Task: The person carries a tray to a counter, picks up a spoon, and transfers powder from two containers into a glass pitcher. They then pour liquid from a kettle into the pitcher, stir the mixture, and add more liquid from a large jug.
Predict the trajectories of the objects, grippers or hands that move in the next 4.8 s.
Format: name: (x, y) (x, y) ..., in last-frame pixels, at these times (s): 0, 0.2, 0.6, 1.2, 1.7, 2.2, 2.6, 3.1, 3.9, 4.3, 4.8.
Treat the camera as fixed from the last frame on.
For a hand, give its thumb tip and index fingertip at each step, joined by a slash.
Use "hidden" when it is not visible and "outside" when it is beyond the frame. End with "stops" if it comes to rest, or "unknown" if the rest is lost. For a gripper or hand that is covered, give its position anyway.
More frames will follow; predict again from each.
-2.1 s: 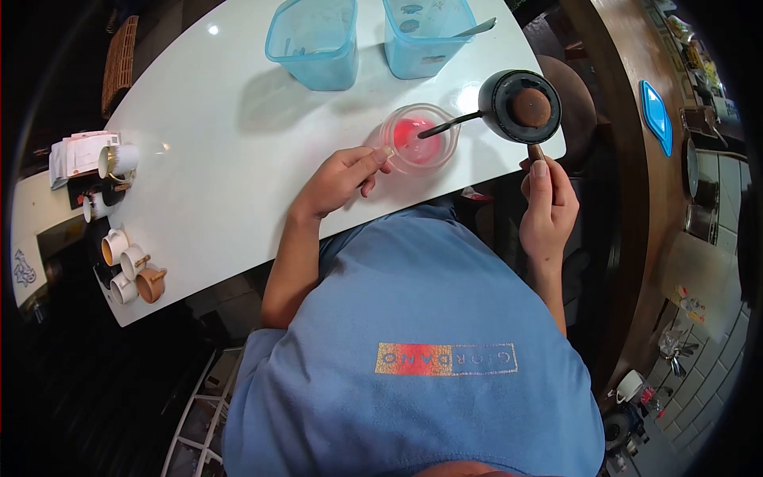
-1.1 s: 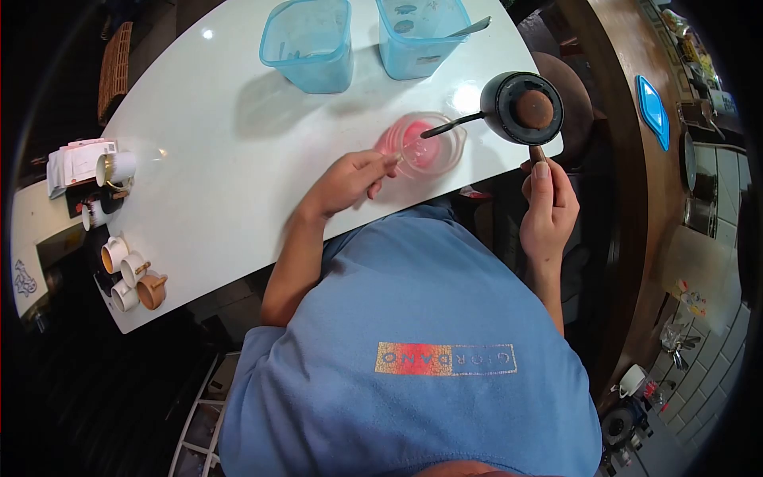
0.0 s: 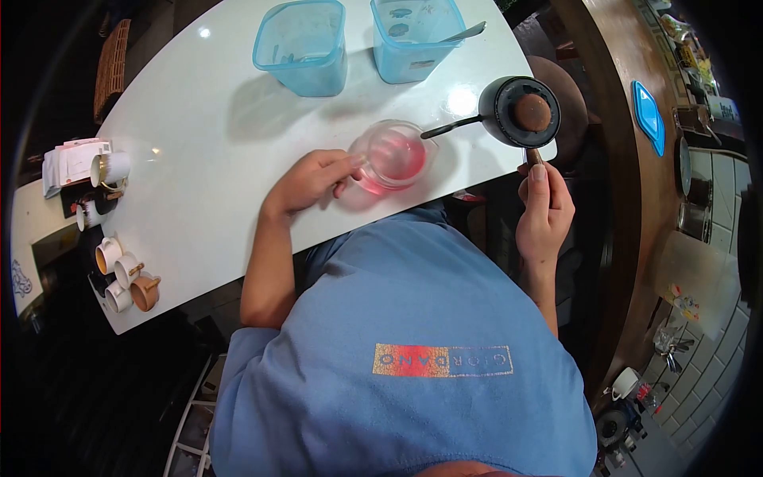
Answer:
clear glass pitcher: (391, 156) (393, 130) (392, 130) (419, 137) (419, 140) (395, 131) stops
black gooseneck kettle: (517, 112) (517, 113) (522, 102) (521, 95) (520, 95) (499, 106) (484, 100) stops
small metal spoon: hidden hidden hidden hidden hidden hidden (520, 124) (520, 128) (582, 113) (417, 117) (400, 132)
left hand: (360, 154)/(359, 178) (366, 140)/(362, 167) (367, 142)/(365, 169) (383, 141)/(378, 168) (382, 140)/(380, 170) (360, 140)/(367, 169) (360, 137)/(370, 163) (360, 137)/(368, 163) (365, 139)/(370, 169) (363, 140)/(371, 168) (366, 140)/(376, 165)
right hand: (537, 165)/(522, 161) (537, 165)/(522, 161) (538, 161)/(523, 158) (539, 160)/(524, 157) (540, 158)/(525, 156) (529, 143)/(508, 140) (510, 128)/(491, 132) (531, 140)/(532, 147) (602, 134)/(592, 128) (436, 113)/(439, 110) (412, 114)/(418, 117)

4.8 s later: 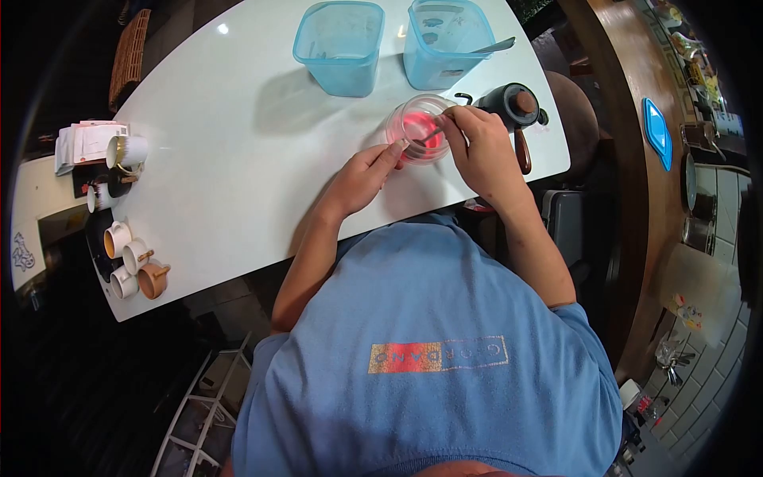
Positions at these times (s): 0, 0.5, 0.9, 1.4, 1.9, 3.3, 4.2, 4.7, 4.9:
small metal spoon: (430, 135) (423, 122) (427, 115) (422, 111) (428, 123) (432, 116) stops
large metal spoon: (484, 50) (484, 50) (484, 50) (484, 50) (484, 50) (472, 52) (480, 43) (508, 39) (512, 36)
right hand: (444, 118)/(448, 122) (437, 125)/(437, 117) (441, 120)/(438, 108) (441, 113)/(438, 105) (438, 114)/(439, 108) (490, 30)/(494, 30) (535, 24)/(526, 30) (598, 45)/(574, 44) (597, 51)/(575, 47)

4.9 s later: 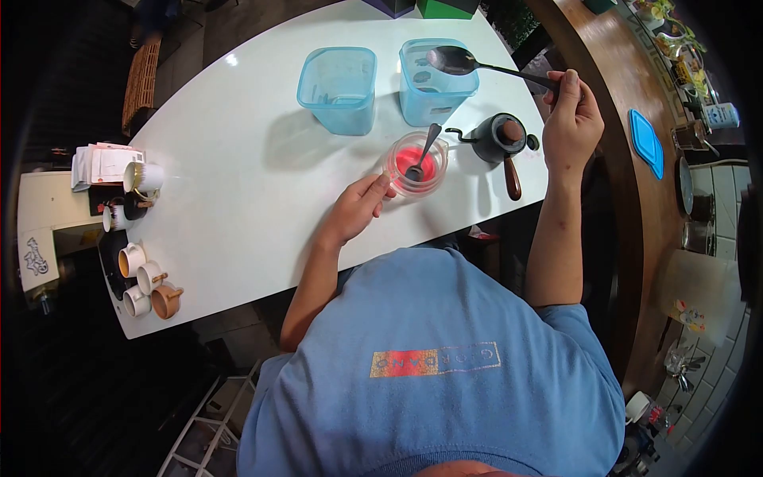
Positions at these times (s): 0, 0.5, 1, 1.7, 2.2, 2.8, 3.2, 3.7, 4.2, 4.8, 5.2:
clear glass pitcher: (416, 163) (415, 164) (410, 164) (398, 167) (408, 173) (413, 170) (415, 170) (416, 171) (420, 163) (415, 157) (422, 158)
black gooseneck kettle: (498, 138) (498, 138) (498, 138) (498, 138) (498, 138) (501, 138) (520, 130) (511, 127) stops
large metal spoon: (494, 68) (494, 70) (512, 90) (460, 82) (469, 87) stops
left hand: (384, 173)/(393, 195) (384, 173)/(392, 196) (378, 173)/(389, 197) (368, 181)/(376, 204) (376, 183)/(387, 202) (384, 178)/(389, 203) (386, 181)/(382, 211) (393, 185)/(386, 216) (392, 177)/(401, 200) (390, 172)/(399, 197) (397, 174)/(404, 199)
right hand: (570, 72)/(551, 72) (571, 73)/(551, 75) (602, 118)/(578, 112) (519, 79)/(511, 73) (493, 93)/(513, 82) (525, 163)/(506, 172) (548, 170)/(526, 172) (537, 168)/(520, 170) (535, 174)/(518, 169) (532, 176)/(515, 173) unknown

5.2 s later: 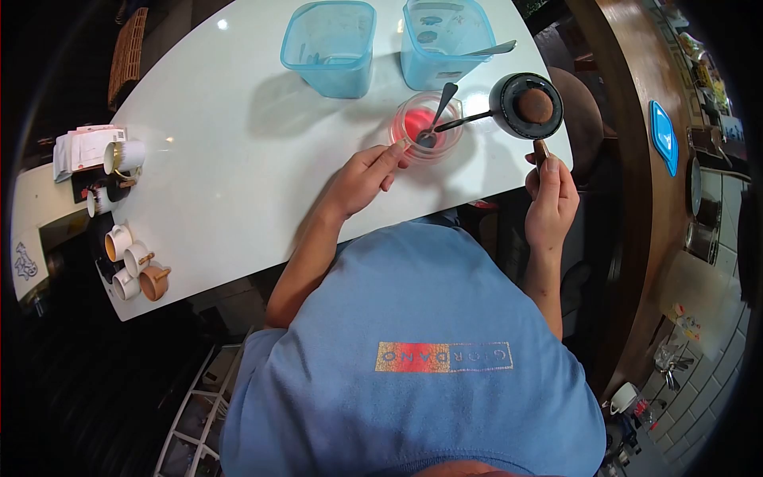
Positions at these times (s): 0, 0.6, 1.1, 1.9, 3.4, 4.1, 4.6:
clear glass pitcher: (426, 126) (415, 135) (431, 138) (425, 138) (416, 151) (426, 131) (414, 137)
left hand: (397, 143)/(403, 170) (383, 150)/(395, 174) (397, 152)/(403, 178) (397, 152)/(404, 176) (388, 164)/(390, 197) (396, 150)/(405, 171) (384, 155)/(391, 179)

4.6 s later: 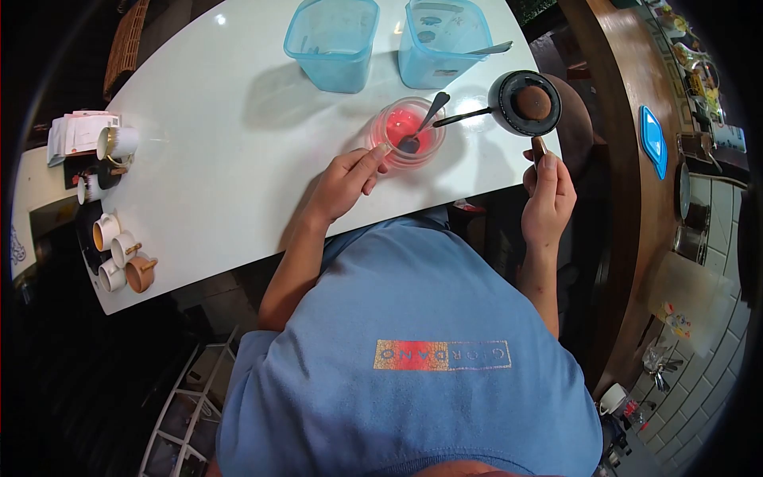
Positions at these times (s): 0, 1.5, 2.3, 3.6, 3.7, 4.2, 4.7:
small metal spoon: (423, 124) (423, 124) (423, 124) (416, 119) (413, 122) (420, 110) (437, 134)
left hand: (378, 147)/(383, 173) (385, 134)/(391, 162) (376, 134)/(377, 166) (370, 136)/(377, 161) (371, 137)/(377, 158) (374, 142)/(375, 155) (398, 142)/(392, 141)
right hand: (548, 154)/(527, 147) (549, 147)/(528, 144) (549, 142)/(522, 141) (425, 101)/(431, 89) (424, 102)/(430, 92) (427, 104)/(426, 94) (459, 117)/(456, 117)

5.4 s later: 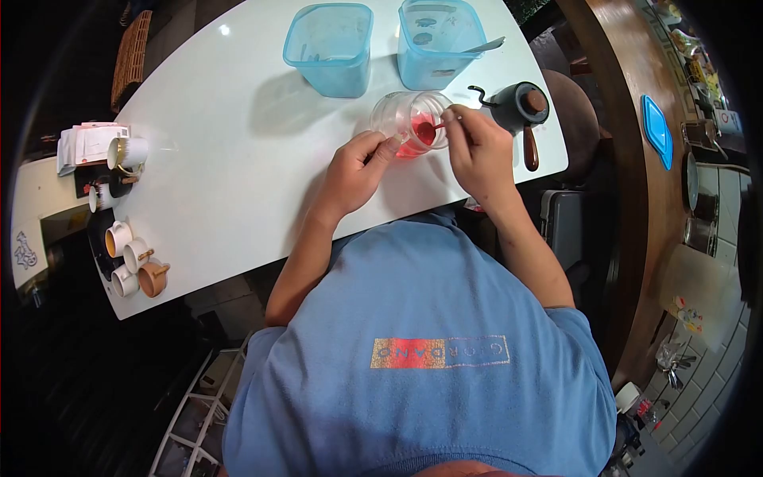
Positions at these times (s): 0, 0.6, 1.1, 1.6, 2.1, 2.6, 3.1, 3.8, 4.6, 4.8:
small metal spoon: (436, 128) (428, 119) (428, 111) (430, 127) (432, 121) (435, 116) (434, 110) (434, 105) (431, 123) (441, 121)
right hand: (445, 119)/(445, 112) (441, 122)/(433, 110) (446, 113)/(437, 102) (439, 120)/(431, 108) (445, 114)/(439, 106) (451, 107)/(450, 98) (460, 102)/(455, 97) (461, 99)/(456, 93) (447, 117)/(444, 108) (471, 119)/(468, 112)

